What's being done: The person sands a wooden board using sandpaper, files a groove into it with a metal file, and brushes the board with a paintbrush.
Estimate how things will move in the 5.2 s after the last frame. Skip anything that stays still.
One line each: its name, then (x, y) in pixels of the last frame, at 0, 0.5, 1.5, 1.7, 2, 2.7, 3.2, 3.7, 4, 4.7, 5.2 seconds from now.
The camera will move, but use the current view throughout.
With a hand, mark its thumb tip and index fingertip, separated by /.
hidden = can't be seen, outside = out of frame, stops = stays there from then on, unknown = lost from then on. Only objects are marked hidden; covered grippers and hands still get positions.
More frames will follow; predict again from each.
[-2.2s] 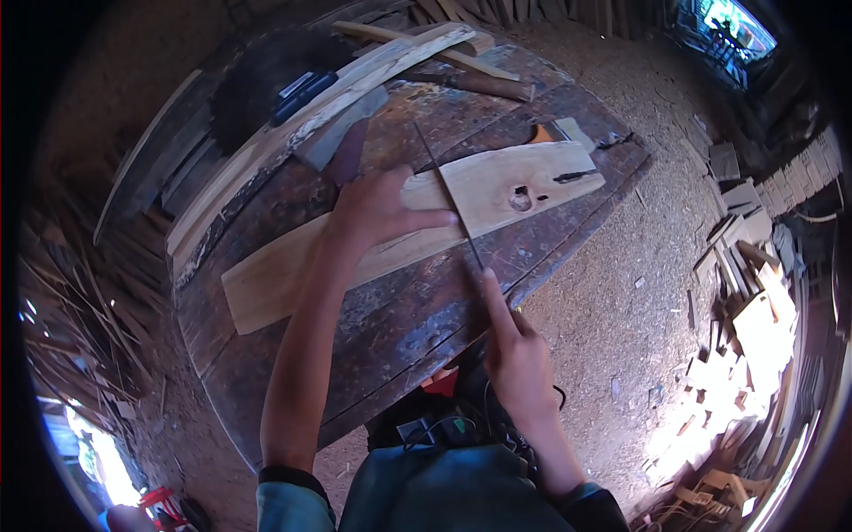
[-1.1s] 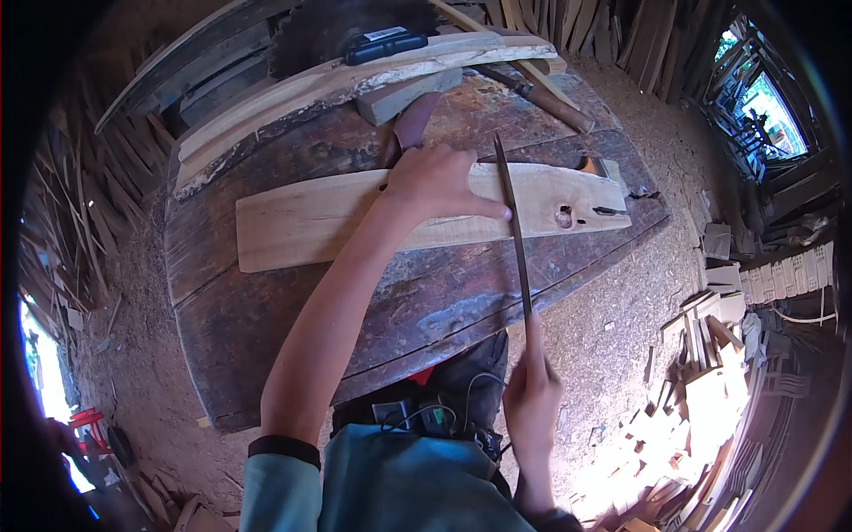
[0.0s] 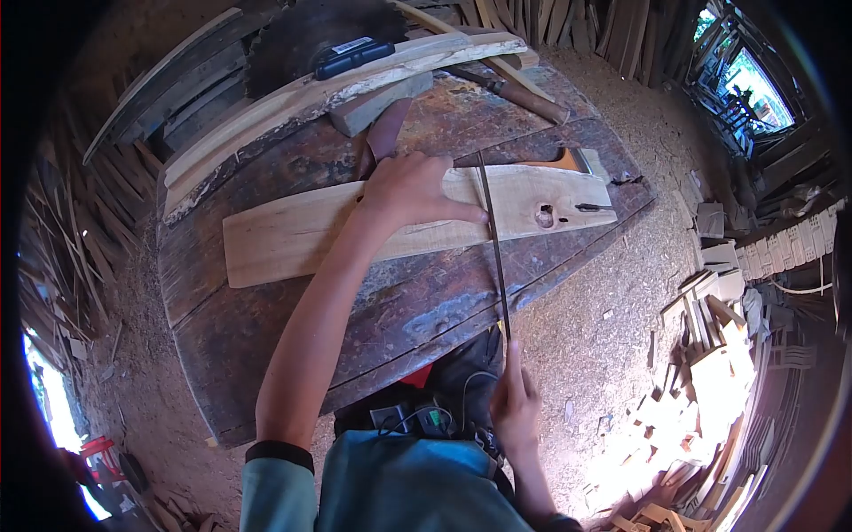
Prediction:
long flat metal file: (499, 263) (498, 248) (491, 217) (506, 268) (485, 207) (495, 224) (488, 198) (497, 230) (492, 216) (490, 207) (499, 246)
left hand: (479, 225)/(434, 185) (482, 219)/(435, 188) (475, 206)/(431, 183) (476, 208)/(434, 185) (473, 199)/(432, 182) (473, 184)/(435, 178) (469, 176)/(438, 185) (468, 172)/(437, 183) (469, 173)/(438, 183) (468, 171)/(437, 178) (467, 164)/(440, 179)
right hand: (503, 385)/(514, 344) (501, 372)/(516, 324) (506, 334)/(514, 279) (517, 387)/(529, 341) (501, 323)/(505, 263) (514, 350)/(523, 285) (504, 322)/(512, 256) (512, 355)/(521, 299) (512, 342)/(519, 284) (507, 334)/(515, 274) (502, 359)/(513, 305)

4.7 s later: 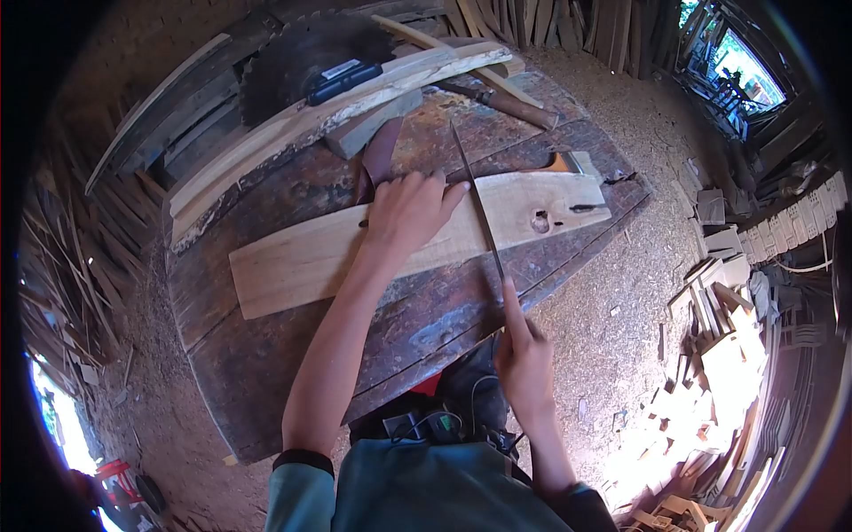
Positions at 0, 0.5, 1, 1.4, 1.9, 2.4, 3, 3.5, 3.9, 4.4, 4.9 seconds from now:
light wooden board with knot holes: (421, 231) (435, 233) (447, 229) (445, 233) (455, 242) (456, 250) (453, 240) (436, 243) stops
long flat metal file: (485, 219) (496, 256) (510, 287) (502, 285) (495, 250) (517, 254) (521, 213) (497, 194) (506, 289) (513, 317) (509, 299)
left hand: (461, 186)/(433, 195) (459, 179)/(435, 196) (458, 180)/(433, 192) (468, 188)/(433, 197) (473, 197)/(442, 205) (491, 215)/(456, 219) (492, 211)/(457, 211) (483, 206)/(452, 210) (478, 201)/(448, 211) stops
right hand: (509, 340)/(513, 281) (506, 363)/(513, 312) (520, 399)/(534, 356) (508, 398)/(527, 349) (506, 365)/(518, 311) (515, 371)/(544, 329) (514, 305)/(537, 261) (492, 310)/(517, 245) (504, 424)/(524, 366) (510, 442)/(533, 392) (509, 423)/(527, 368)

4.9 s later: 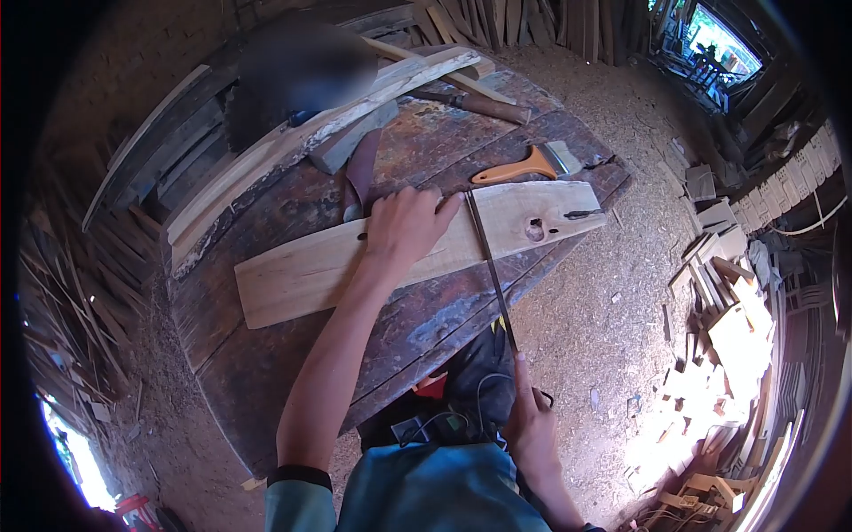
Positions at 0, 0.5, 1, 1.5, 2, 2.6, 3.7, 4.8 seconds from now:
light wooden board with knot holes: (421, 245) (420, 245) (421, 246) (447, 237) (446, 235) (434, 233) (427, 241) (400, 211)
long flat metal file: (499, 290) (492, 266) (473, 215) (481, 235) (495, 290) (605, 292) (478, 160) (469, 199)
left hand: (455, 199)/(429, 215) (451, 196)/(426, 213) (451, 194)/(429, 212) (457, 195)/(431, 212) (451, 193)/(425, 209) (467, 211)/(436, 209) (460, 251)/(432, 219) (444, 208)/(409, 178)
right hand: (515, 412)/(524, 355) (515, 394)/(520, 330) (496, 334)/(501, 267) (497, 353)/(511, 291) (507, 407)/(520, 354) (579, 387)/(604, 356) (498, 302)/(515, 233) (490, 336)/(500, 271)

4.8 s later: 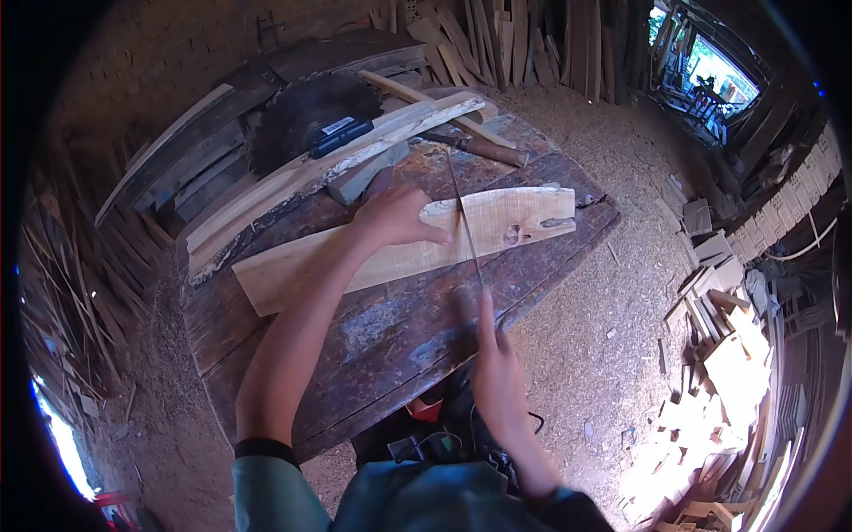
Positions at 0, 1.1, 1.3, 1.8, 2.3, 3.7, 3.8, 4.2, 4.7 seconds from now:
light wooden board with knot holes: (407, 242) (413, 241) (414, 245) (414, 251) (413, 213) (401, 214) (400, 216) (399, 218) (425, 229)
long flat metal file: (469, 234) (474, 258) (459, 178) (461, 180) (448, 138) (474, 222) (461, 181) (473, 224) (480, 165)
left hand: (447, 241)/(416, 213) (445, 240)/(421, 210) (449, 247)/(421, 214) (448, 250)/(423, 227) (438, 203)/(423, 180) (444, 211)/(420, 182) (445, 217)/(425, 190) (449, 216)/(427, 195) (457, 231)/(450, 199)
right hand: (484, 356)/(493, 297) (487, 369)/(495, 316) (467, 276)/(479, 220) (474, 288)/(484, 222) (452, 202)/(463, 157) (494, 317)/(500, 253) (493, 259)/(487, 197) (496, 348)/(503, 279) (473, 250)/(492, 195)

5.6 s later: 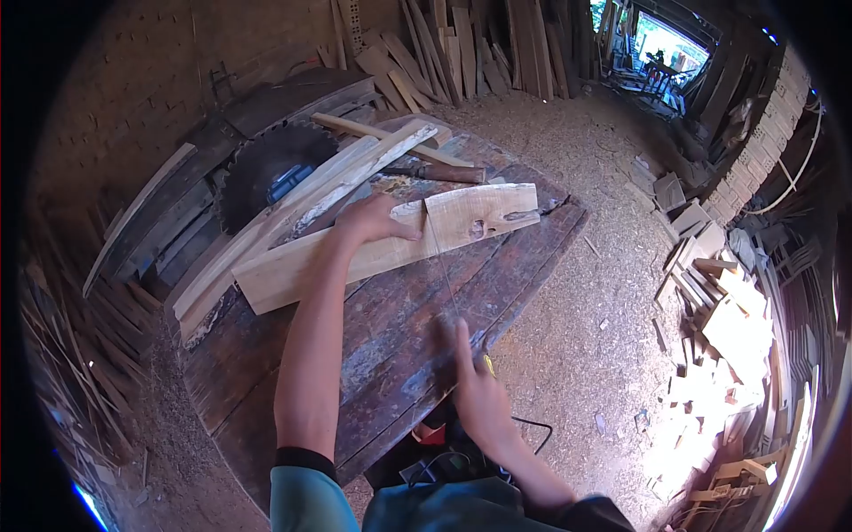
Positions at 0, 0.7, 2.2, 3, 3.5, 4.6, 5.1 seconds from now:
light wooden board with knot holes: (391, 239) (404, 284) (415, 288) (396, 300) (396, 304) (402, 308) (417, 316)
long flat metal file: (445, 273) (488, 263) (452, 252) (442, 263) (424, 267) (452, 281) (446, 296)
left hand: (417, 242)/(389, 208) (444, 288)/(422, 257) (448, 304)/(422, 244) (411, 257)/(398, 265) (413, 265)/(391, 274) (420, 323)/(414, 294) (440, 342)/(422, 309)
right hand: (468, 381)/(471, 323) (512, 378)/(520, 323) (486, 342)/(487, 293) (475, 358)/(476, 301) (459, 357)/(459, 301) (486, 388)/(489, 334) (480, 399)/(481, 347)

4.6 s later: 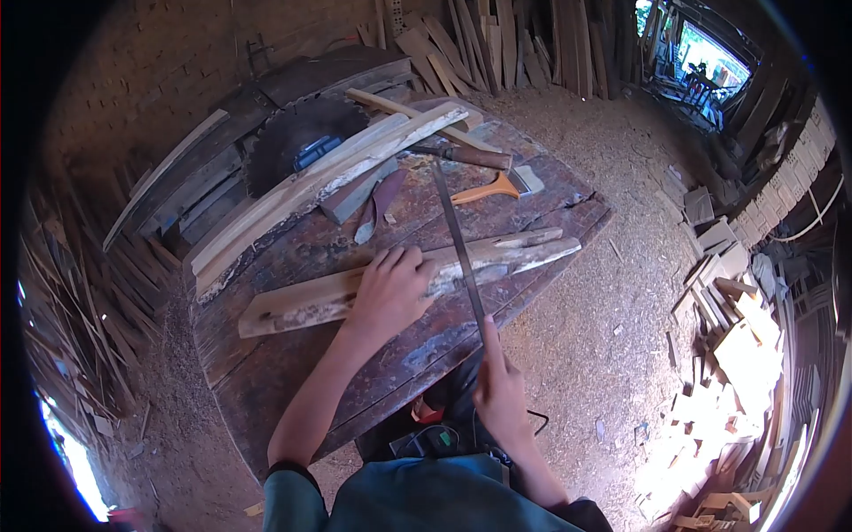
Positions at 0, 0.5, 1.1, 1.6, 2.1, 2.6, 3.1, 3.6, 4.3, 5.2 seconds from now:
light wooden board with knot holes: (413, 281) (427, 291) (427, 287) (427, 288) (424, 288) (425, 289) (415, 282) (415, 277) (423, 268) (396, 265)
long flat metal file: (465, 259) (458, 275) (446, 263) (460, 318) (453, 292) (536, 302) (577, 249) (570, 227) (589, 229) (570, 297)
left hand: (428, 298)/(425, 269) (447, 320)/(432, 284) (447, 305)/(419, 251) (443, 304)/(417, 249) (442, 315)/(416, 248) (444, 320)/(422, 253) (437, 316)/(418, 248) (432, 299)/(407, 247) (438, 290)/(414, 244) (428, 269)/(397, 240)
right hand: (486, 372)/(495, 316) (479, 382)/(486, 330) (468, 370)/(475, 314) (476, 410)/(479, 365) (472, 396)/(477, 343) (533, 409)/(548, 372) (564, 305)/(579, 277) (563, 274)/(576, 247) (546, 291)/(583, 265) (545, 390)/(566, 355)

